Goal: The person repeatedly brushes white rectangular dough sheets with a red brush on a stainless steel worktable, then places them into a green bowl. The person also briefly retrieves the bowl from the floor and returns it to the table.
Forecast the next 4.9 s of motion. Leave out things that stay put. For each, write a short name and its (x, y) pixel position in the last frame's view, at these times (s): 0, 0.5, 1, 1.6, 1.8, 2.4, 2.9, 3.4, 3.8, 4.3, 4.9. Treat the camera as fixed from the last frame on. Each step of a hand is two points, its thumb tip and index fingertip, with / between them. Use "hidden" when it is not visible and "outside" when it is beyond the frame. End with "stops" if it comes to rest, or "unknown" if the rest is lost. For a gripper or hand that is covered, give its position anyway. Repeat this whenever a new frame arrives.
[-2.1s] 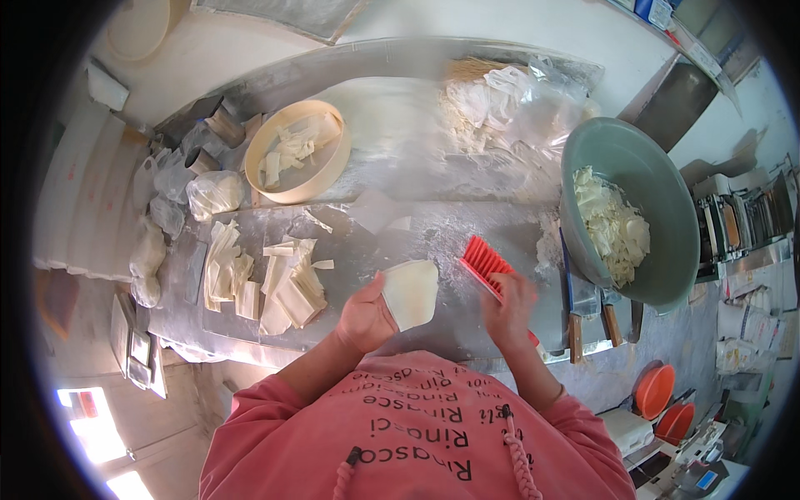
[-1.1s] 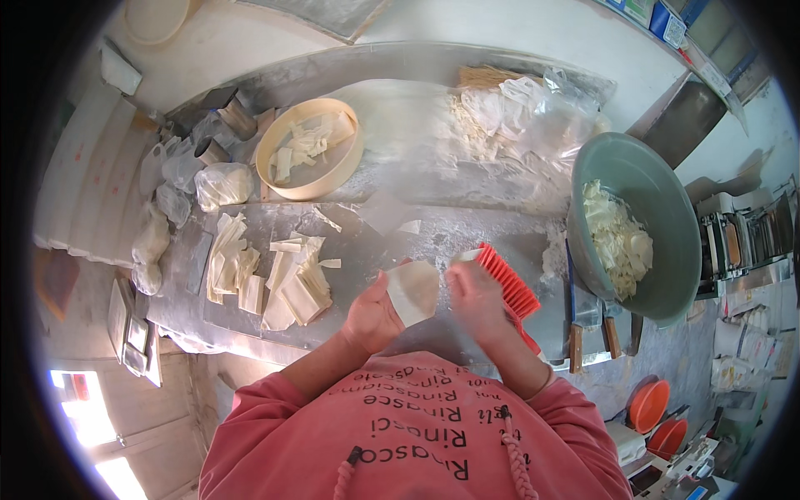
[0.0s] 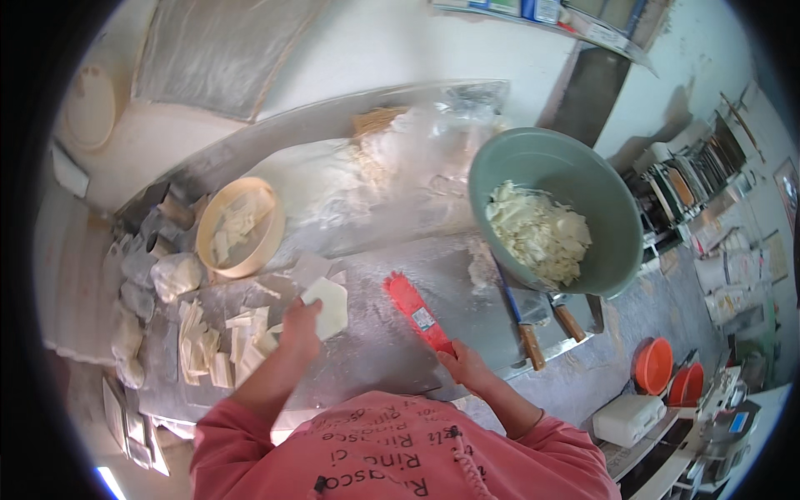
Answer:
red hand brush: (418, 314) (451, 320) (443, 301) (399, 327) (397, 327) (345, 334) (362, 313) (390, 320) (370, 317) (384, 300) (341, 350)
stack of white dough sheets: (328, 307) (557, 238) stops
stack of white dough sheets: (264, 360) (264, 360) (264, 360) (268, 364) (268, 366) (271, 362) (297, 331) (314, 334) (313, 331) (307, 331) (308, 318)
left hand: (324, 302)/(326, 289) (413, 221)/(422, 213) (262, 363)/(251, 352) (277, 371)/(266, 356) (278, 374)/(266, 357) (271, 350)/(275, 347) (292, 319)/(302, 309) (325, 338)/(323, 317) (317, 328)/(319, 312) (309, 322)/(322, 312) (329, 344)/(326, 321)
right hand: (438, 354)/(446, 357) (471, 363)/(479, 360) (470, 340)/(479, 335) (434, 362)/(445, 356) (433, 363)/(443, 356) (390, 376)/(389, 356) (408, 353)/(416, 342) (413, 349)/(430, 339) (407, 344)/(425, 333) (411, 326)/(425, 319) (395, 370)/(410, 356)

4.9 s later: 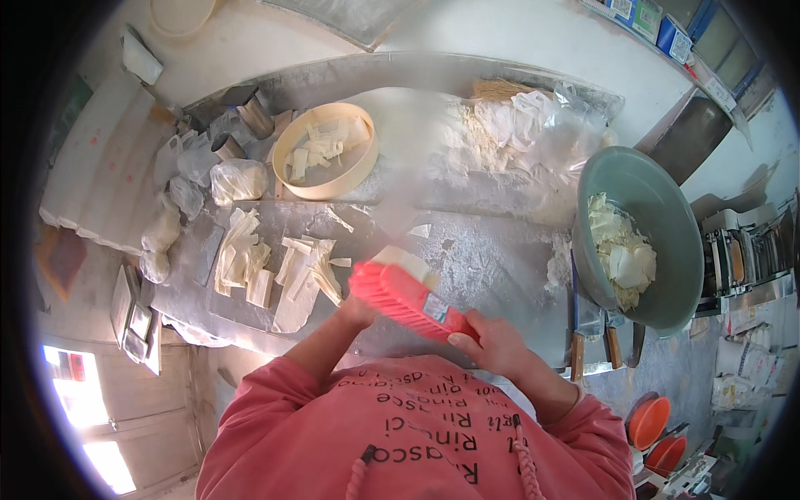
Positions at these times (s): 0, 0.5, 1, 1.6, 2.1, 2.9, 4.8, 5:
red hand brush: (410, 304) (435, 277) (451, 278) (481, 263) (471, 267) (431, 278) (437, 276) (499, 286)
stack of white dough sheets: (405, 264) (386, 278) (392, 272) (372, 270) (379, 267) (373, 258) (378, 253) (374, 243)
left hand: (399, 294)/(406, 271) (385, 274)/(393, 252) (382, 264)/(402, 256) (349, 250)/(380, 245) (365, 254)/(384, 245) (380, 266)/(385, 242) (361, 234)/(383, 226) (379, 262)/(377, 235)
right hand: (455, 340)/(471, 329) (472, 311)/(482, 306) (475, 308)/(481, 302) (493, 293)/(498, 294) (476, 303)/(486, 300) (472, 311)/(490, 309) (480, 314)/(485, 313) (512, 315)/(522, 312)

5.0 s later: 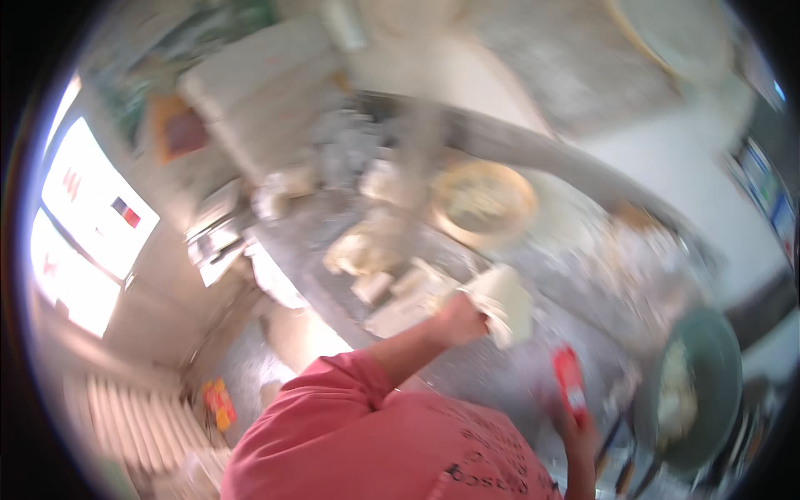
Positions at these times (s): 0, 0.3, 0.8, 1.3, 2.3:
stack of white dough sheets: (502, 304) (512, 328) (526, 370) (531, 341) (532, 366)
left hand: (500, 320)/(510, 299) (510, 344)/(508, 319) (536, 365)/(540, 329) (518, 339)/(519, 333) (524, 371)/(516, 354)
right hand: (568, 413)/(575, 415) (568, 404)/(591, 388) (525, 373)/(530, 344) (541, 335)/(539, 324) (550, 390)/(562, 370)

